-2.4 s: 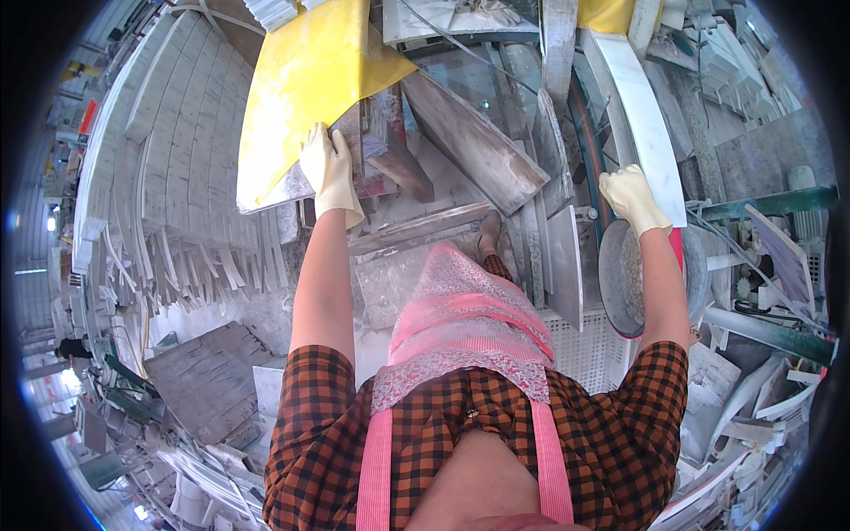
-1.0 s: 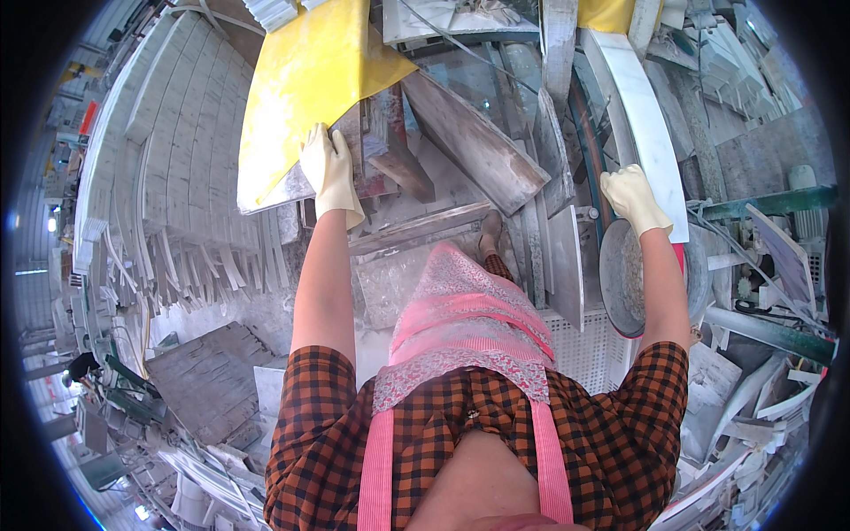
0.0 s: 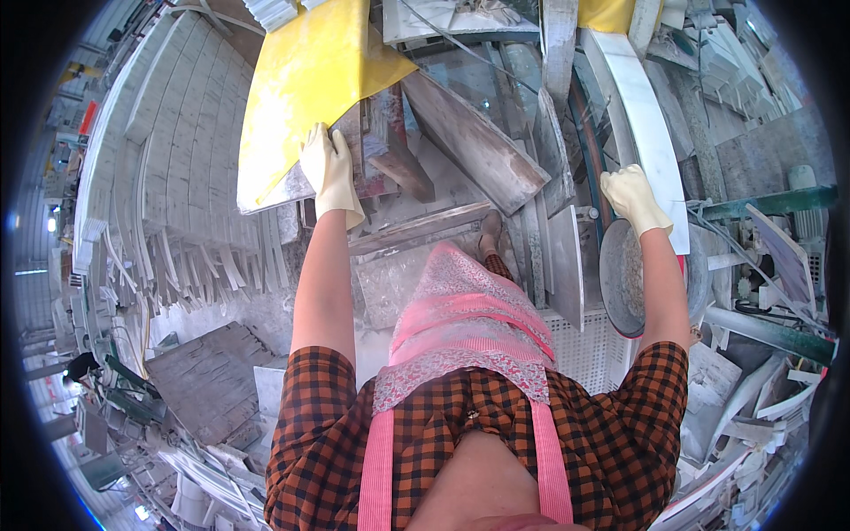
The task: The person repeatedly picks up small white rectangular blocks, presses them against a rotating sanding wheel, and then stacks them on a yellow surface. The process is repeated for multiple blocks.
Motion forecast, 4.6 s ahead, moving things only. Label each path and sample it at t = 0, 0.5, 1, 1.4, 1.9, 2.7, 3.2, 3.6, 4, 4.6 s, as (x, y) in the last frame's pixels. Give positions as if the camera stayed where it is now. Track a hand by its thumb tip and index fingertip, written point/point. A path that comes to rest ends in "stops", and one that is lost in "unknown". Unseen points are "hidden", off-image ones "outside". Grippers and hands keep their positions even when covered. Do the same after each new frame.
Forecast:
small white marble block: (679, 235) (679, 235) (674, 248) (673, 232) (660, 187) (302, 143) (300, 135) (282, 138) stops
small white marble block: (656, 139) (656, 139) (656, 139) (656, 139) (656, 139) (656, 139) (656, 139) (653, 166) (656, 157) (641, 109)
left hand: (336, 130)/(326, 125) (336, 129)/(326, 125) (338, 127)/(327, 122) (338, 128)/(328, 124) (338, 128)/(327, 125) (341, 146)/(310, 129) (315, 139)/(310, 139) (294, 136)/(294, 135) (293, 140)/(291, 139) (301, 142)/(296, 140)
right hand: (610, 184)/(612, 188) (613, 174)/(616, 168) (650, 260)/(676, 223) (669, 236)/(683, 206) (653, 206)/(667, 169) (306, 131)/(313, 123) (482, 127)/(487, 91) (647, 204)/(664, 159) (649, 175)/(663, 150) (646, 138)/(650, 108)

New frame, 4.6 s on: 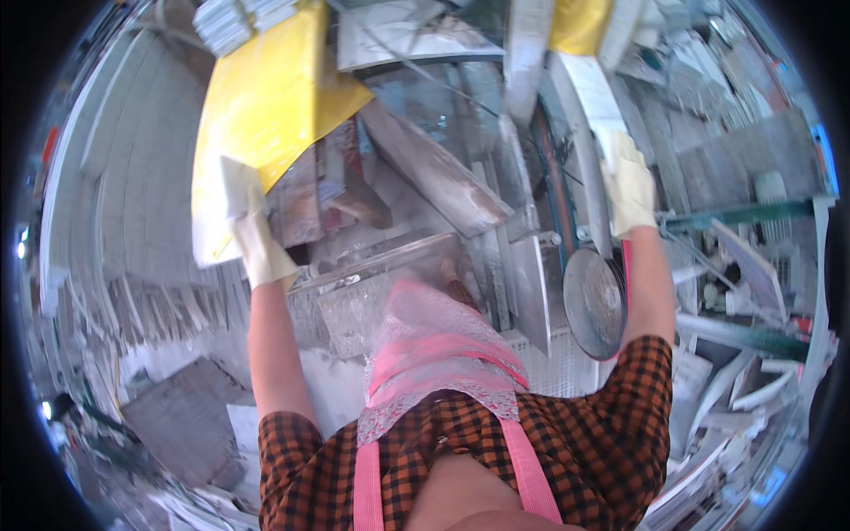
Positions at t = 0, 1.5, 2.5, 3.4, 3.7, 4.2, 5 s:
small white marble block: (610, 138) (230, 174) (246, 178) stops
left hand: (254, 187)/(250, 182) (279, 167)/(253, 182) (256, 183)/(234, 187) (256, 183)/(230, 189) (255, 183)/(230, 190) (256, 183)/(230, 191) (253, 182)/(234, 183)
right hand: (612, 165)/(618, 134) (421, 153)/(429, 121) (577, 198)/(579, 200) (577, 196)/(579, 198) (575, 190)/(577, 189) (577, 197)/(580, 200) (577, 196)/(579, 200)

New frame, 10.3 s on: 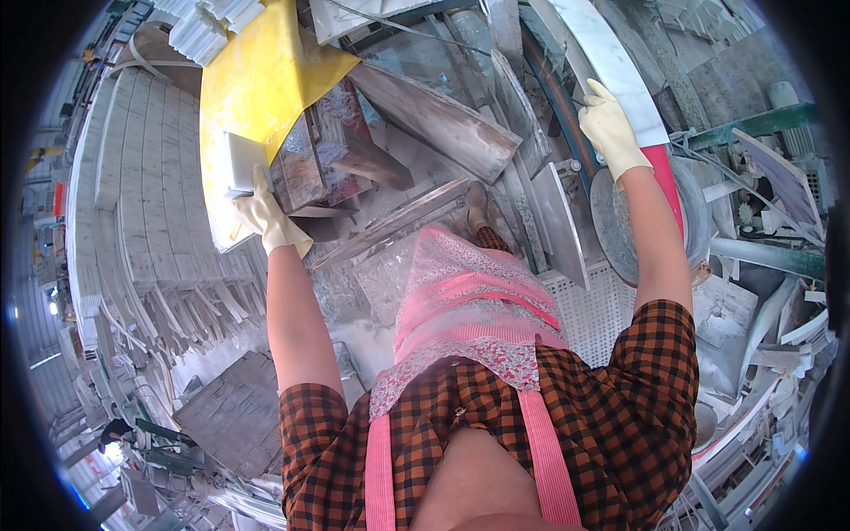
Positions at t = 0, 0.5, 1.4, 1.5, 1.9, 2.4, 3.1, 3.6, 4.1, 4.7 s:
right hand: (587, 117)/(589, 118) (587, 116)/(589, 117) (588, 117)/(588, 118) (588, 117)/(588, 118) (587, 115)/(588, 117) (601, 129)/(601, 133) (589, 123)/(592, 129) stops

